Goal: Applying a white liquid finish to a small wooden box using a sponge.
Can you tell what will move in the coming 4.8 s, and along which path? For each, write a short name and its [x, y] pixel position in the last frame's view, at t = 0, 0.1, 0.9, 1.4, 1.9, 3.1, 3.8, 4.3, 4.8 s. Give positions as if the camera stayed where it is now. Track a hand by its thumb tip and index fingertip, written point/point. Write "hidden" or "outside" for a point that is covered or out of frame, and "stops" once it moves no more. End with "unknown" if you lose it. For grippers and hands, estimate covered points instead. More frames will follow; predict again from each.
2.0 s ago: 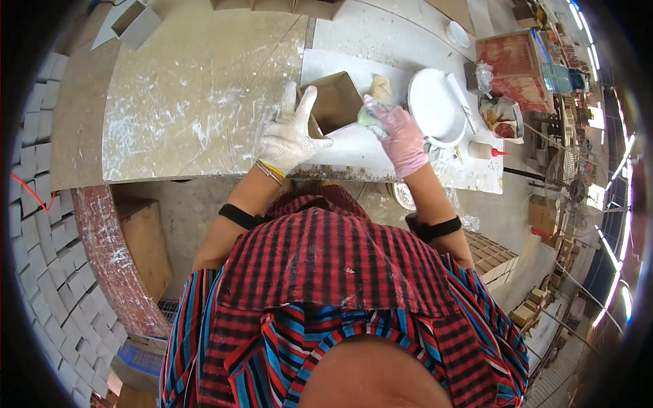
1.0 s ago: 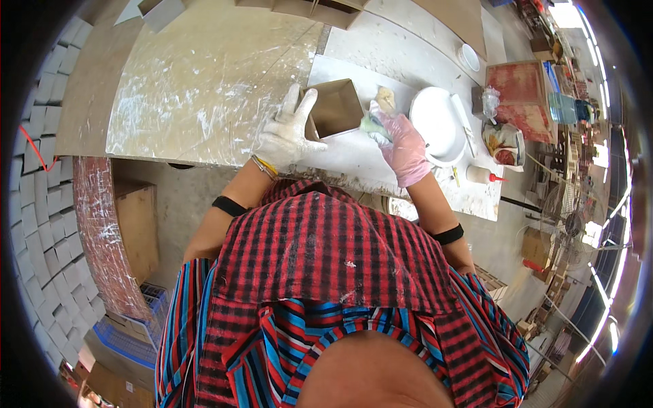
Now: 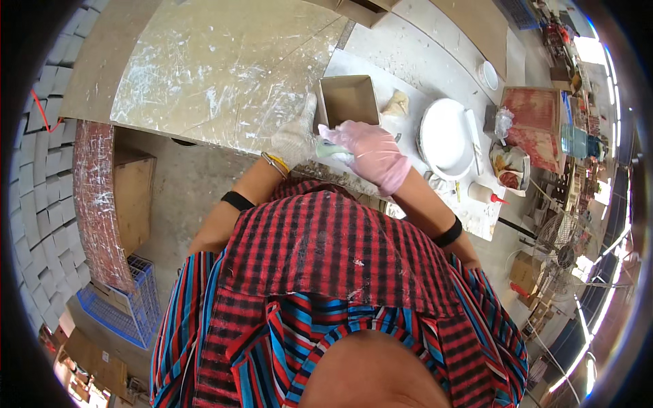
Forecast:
small open wooden box: [347, 104] [350, 99] [344, 112] [345, 104] [345, 95] [372, 70] [385, 68] [402, 70] [424, 81]
light green sponge: [332, 150] [350, 123] [317, 80] [359, 73] [409, 134] [325, 92] [343, 81] [471, 102] [483, 112]
left hand: [328, 139]/[311, 100] [332, 134]/[311, 92] [332, 102]/[313, 79] [326, 103]/[306, 81] [364, 108]/[368, 103] [328, 59]/[358, 61] [351, 57]/[380, 54] [389, 55]/[409, 51] [419, 71]/[428, 64]
right hand: [339, 146]/[328, 127] [342, 131]/[337, 119] [328, 83]/[320, 66] [368, 78]/[361, 60] [419, 123]/[411, 119] [351, 94]/[368, 60] [362, 90]/[391, 56] [467, 109]/[481, 88] [470, 120]/[489, 100]

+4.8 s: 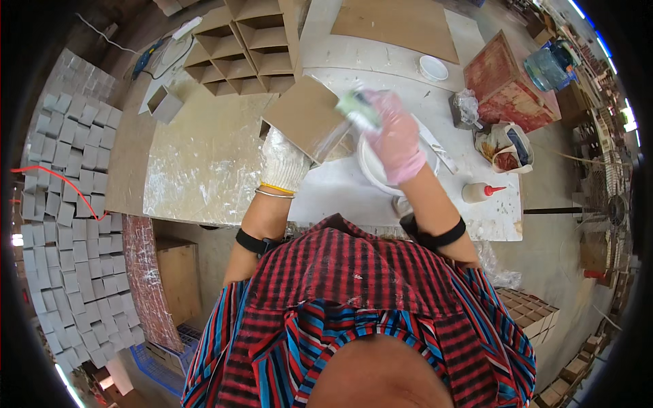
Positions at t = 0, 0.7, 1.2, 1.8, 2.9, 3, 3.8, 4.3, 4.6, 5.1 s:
small open wooden box: [309, 119] [294, 102] [289, 95] [283, 125] [301, 139] [313, 135] [307, 146] [312, 133] [315, 146] [307, 146]
light green sponge: [357, 110] [329, 108] [322, 113] [400, 135] [422, 163] [405, 153] [298, 130] [273, 154] [286, 106] [289, 144]
left hand: [296, 116]/[308, 104] [297, 106]/[305, 96] [269, 90]/[289, 80] [257, 105]/[280, 101] [269, 119]/[287, 117] [285, 113]/[304, 114] [290, 126]/[308, 122] [310, 136]/[320, 129] [288, 122]/[311, 127] [282, 117]/[300, 118]
right hand: [351, 126]/[352, 95] [319, 130]/[322, 92] [320, 124]/[326, 90] [395, 134]/[407, 125] [431, 148]/[422, 142] [412, 141]/[408, 132] [308, 131]/[299, 99] [284, 156]/[261, 124] [294, 120]/[274, 82] [299, 145]/[283, 111]

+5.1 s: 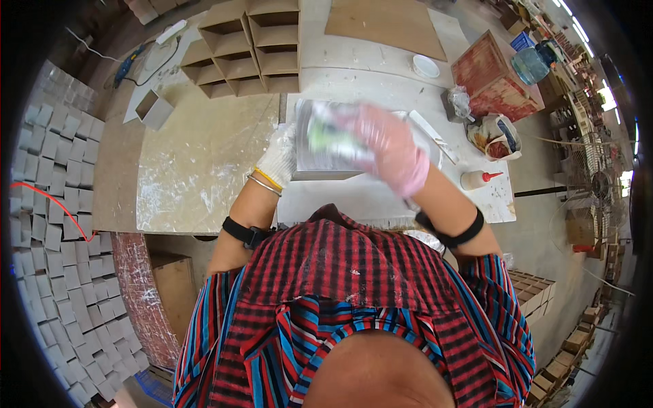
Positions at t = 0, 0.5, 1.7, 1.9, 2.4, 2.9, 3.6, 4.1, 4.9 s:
small open wooden box: [326, 143] [321, 142] [333, 151] [327, 142] [305, 124] [292, 114] [301, 105] [313, 123] [319, 132]
light green sponge: [331, 138] [346, 160] [367, 69] [381, 84] [367, 100] [330, 118] [348, 108] [341, 102] [315, 126]
left hand: [302, 114]/[318, 116] [296, 115]/[317, 118] [300, 127]/[316, 127] [294, 125]/[310, 117] [277, 115]/[297, 103] [281, 102]/[298, 94] [298, 99]/[311, 92] [300, 105]/[321, 102] [307, 113]/[320, 109]
right hand: [338, 139]/[328, 105] [352, 157]/[342, 124] [357, 75]/[360, 53] [382, 72]/[383, 63] [362, 101]/[364, 81] [332, 133]/[332, 98] [342, 127]/[344, 96] [343, 116]/[336, 84] [318, 125]/[304, 93]

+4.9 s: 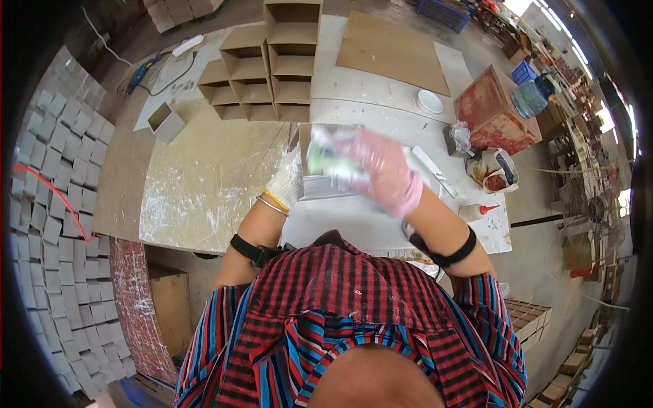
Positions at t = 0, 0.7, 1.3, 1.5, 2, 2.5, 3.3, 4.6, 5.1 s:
small open wooden box: [329, 163] [341, 169] [333, 155] [336, 176] [334, 175] [325, 163] [332, 163] [305, 140] [315, 132]
light green sponge: [329, 160] [330, 112] [308, 198] [316, 130] [358, 116] [331, 191] [332, 197] [345, 141] [322, 174]
left hand: [318, 145]/[330, 142] [313, 145]/[326, 148] [315, 143]/[330, 144] [311, 148]/[324, 149] [306, 150]/[320, 152] [312, 162]/[328, 156] [311, 148]/[327, 147] [307, 142]/[324, 130] [296, 128]/[311, 120]
right hand: [331, 159]/[321, 129] [329, 135]/[320, 100] [315, 195]/[295, 167] [322, 147]/[311, 116] [354, 135]/[352, 106] [339, 196]/[326, 159] [338, 200]/[320, 175] [346, 157]/[349, 126] [333, 177]/[330, 146]

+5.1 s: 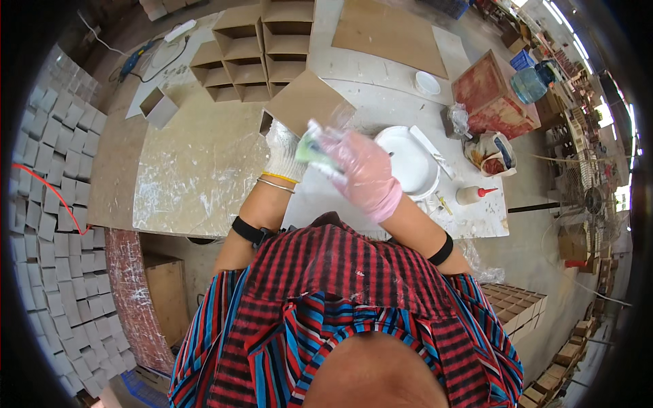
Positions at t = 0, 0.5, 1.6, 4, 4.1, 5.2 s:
small open wooden box: [308, 110] [307, 122] [296, 154] [337, 165] [340, 163] [328, 149]
light green sponge: [316, 152] [354, 115] [396, 162] [314, 122] [325, 108] [328, 180]
left hand: [288, 106]/[304, 98] [321, 123]/[324, 111] [270, 140]/[283, 134] [320, 140]/[334, 140] [315, 137]/[332, 139] [305, 141]/[321, 140]
right hand: [328, 155]/[325, 122] [353, 133]/[357, 106] [398, 168]/[404, 158] [324, 150]/[310, 113] [327, 140]/[314, 102] [334, 181]/[319, 157]

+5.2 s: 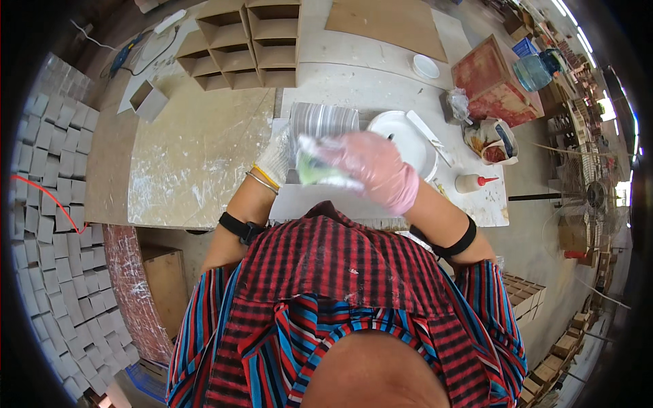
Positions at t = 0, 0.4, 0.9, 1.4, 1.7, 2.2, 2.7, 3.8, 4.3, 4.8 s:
small open wooden box: [323, 135] [329, 150] [338, 136] [324, 121] [313, 113] [314, 97] [312, 106] [329, 131] [338, 122] [331, 121]
light green sponge: [320, 168] [324, 126] [382, 83] [376, 105] [358, 106] [327, 134] [372, 112] [318, 136] [303, 163] [307, 165]
left hand: [300, 127]/[316, 126] [304, 127]/[318, 127] [298, 121]/[315, 117] [303, 109]/[324, 99] [306, 102]/[322, 91] [289, 91]/[313, 84] [282, 90]/[307, 87] [310, 105]/[330, 108] [320, 134]/[331, 126] [320, 134]/[331, 127]
right hand: [327, 169]/[310, 144] [327, 138]/[314, 108] [378, 77]/[382, 61] [379, 95]/[378, 84] [358, 113]/[369, 83] [335, 142]/[337, 108] [373, 126]/[376, 98] [332, 133]/[315, 109] [313, 161]/[291, 133] [318, 164]/[295, 131]

